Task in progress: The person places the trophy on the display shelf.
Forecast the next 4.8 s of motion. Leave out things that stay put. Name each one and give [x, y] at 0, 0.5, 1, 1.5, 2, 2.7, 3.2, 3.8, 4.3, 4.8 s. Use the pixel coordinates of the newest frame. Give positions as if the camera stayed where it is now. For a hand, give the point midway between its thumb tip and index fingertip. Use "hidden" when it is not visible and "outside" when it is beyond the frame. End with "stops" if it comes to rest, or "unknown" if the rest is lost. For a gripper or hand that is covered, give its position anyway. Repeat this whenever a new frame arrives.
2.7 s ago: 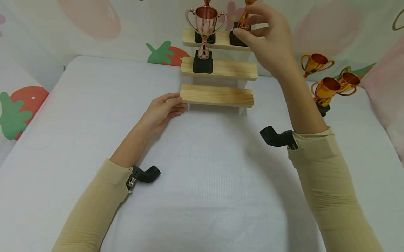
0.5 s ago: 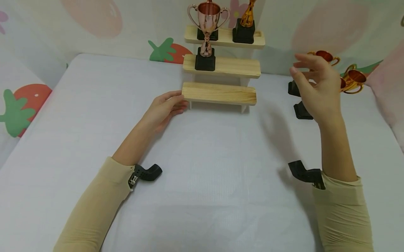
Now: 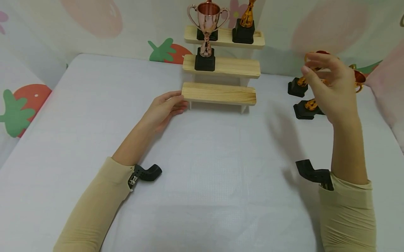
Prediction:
gold trophy: [318, 99] [318, 99] [318, 99] [318, 99] [318, 99] [313, 96] [313, 95] [306, 95] [296, 95] [290, 96]
right hand: [294, 67] [306, 67] [328, 64] [336, 67] [330, 75] [307, 84] [307, 84] [301, 85] [292, 84] [286, 84]

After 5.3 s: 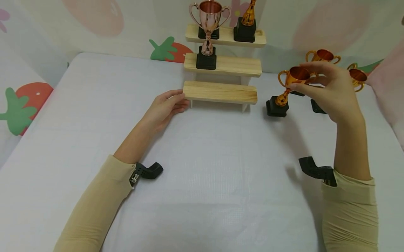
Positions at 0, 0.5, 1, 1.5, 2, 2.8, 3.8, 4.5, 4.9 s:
gold trophy: [288, 92] [290, 87] [292, 72] [291, 58] [282, 46] [260, 38] [250, 39] stops
right hand: [284, 81] [288, 74] [288, 60] [289, 44] [282, 29] [263, 17] [249, 23] [268, 24] [287, 33]

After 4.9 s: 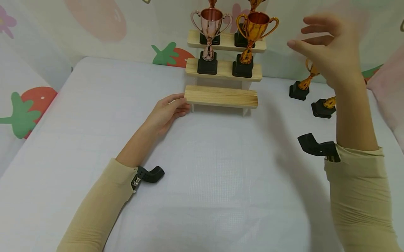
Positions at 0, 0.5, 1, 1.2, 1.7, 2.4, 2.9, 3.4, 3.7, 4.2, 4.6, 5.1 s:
right hand: [287, 38] [307, 49] [327, 54] [333, 58] [342, 65] [349, 73] [355, 75] [350, 77] [346, 79] [340, 82] [338, 81] [333, 81]

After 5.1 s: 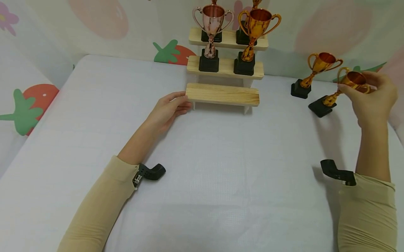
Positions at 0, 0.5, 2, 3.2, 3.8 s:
gold trophy: [338, 93] [328, 94] [295, 96] [294, 84] [281, 75]
right hand: [335, 80] [326, 79] [294, 84] [293, 72] [279, 61]

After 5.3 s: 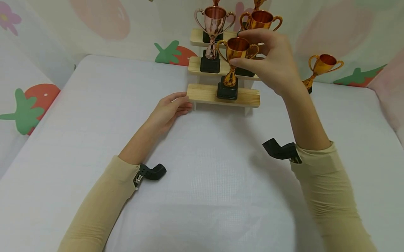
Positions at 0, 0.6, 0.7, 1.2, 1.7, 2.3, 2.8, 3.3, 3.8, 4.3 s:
gold trophy: [232, 69] [217, 70] [215, 71] [210, 73] stops
right hand: [231, 53] [214, 56] [212, 56] [207, 60] [208, 60] [210, 59] [222, 61] [237, 63] [253, 65] [271, 59]

